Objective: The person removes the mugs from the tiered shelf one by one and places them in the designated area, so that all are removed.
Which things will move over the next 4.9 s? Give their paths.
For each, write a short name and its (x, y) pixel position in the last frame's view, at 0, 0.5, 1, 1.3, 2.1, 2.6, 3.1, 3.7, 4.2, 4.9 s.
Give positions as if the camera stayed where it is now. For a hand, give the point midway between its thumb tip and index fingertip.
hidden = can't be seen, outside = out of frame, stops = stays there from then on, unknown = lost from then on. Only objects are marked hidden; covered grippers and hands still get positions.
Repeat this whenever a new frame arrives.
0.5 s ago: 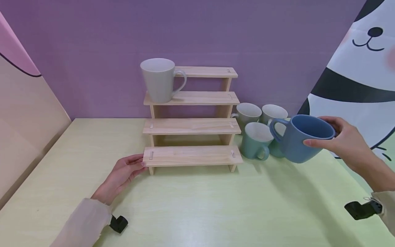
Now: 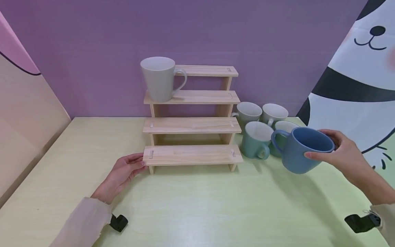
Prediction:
blue mug: (305, 150) (306, 160) (305, 160) (303, 160) (304, 164) (304, 165) (303, 165) (303, 164) (298, 165) (298, 165)
right hand: (314, 143) (313, 151) (314, 153) (313, 154) (314, 157) (315, 159) (316, 159) (313, 153) (304, 140) (279, 126)

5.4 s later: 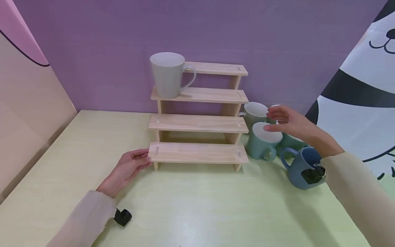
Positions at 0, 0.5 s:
right hand: (269, 119) (256, 112)

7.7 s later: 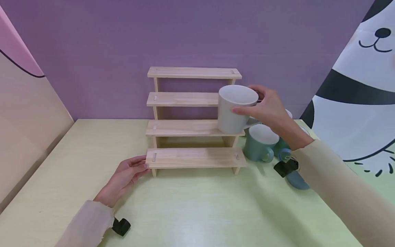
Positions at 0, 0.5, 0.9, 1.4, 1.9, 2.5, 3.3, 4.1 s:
large white mug: hidden (251, 120) (261, 130) (266, 144) (272, 160) (273, 169) stops

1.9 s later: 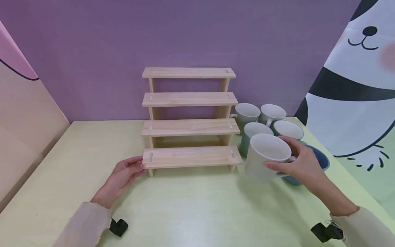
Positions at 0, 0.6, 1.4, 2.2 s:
large white mug: (267, 157) (268, 166) stops
right hand: (277, 149) (278, 158) stops

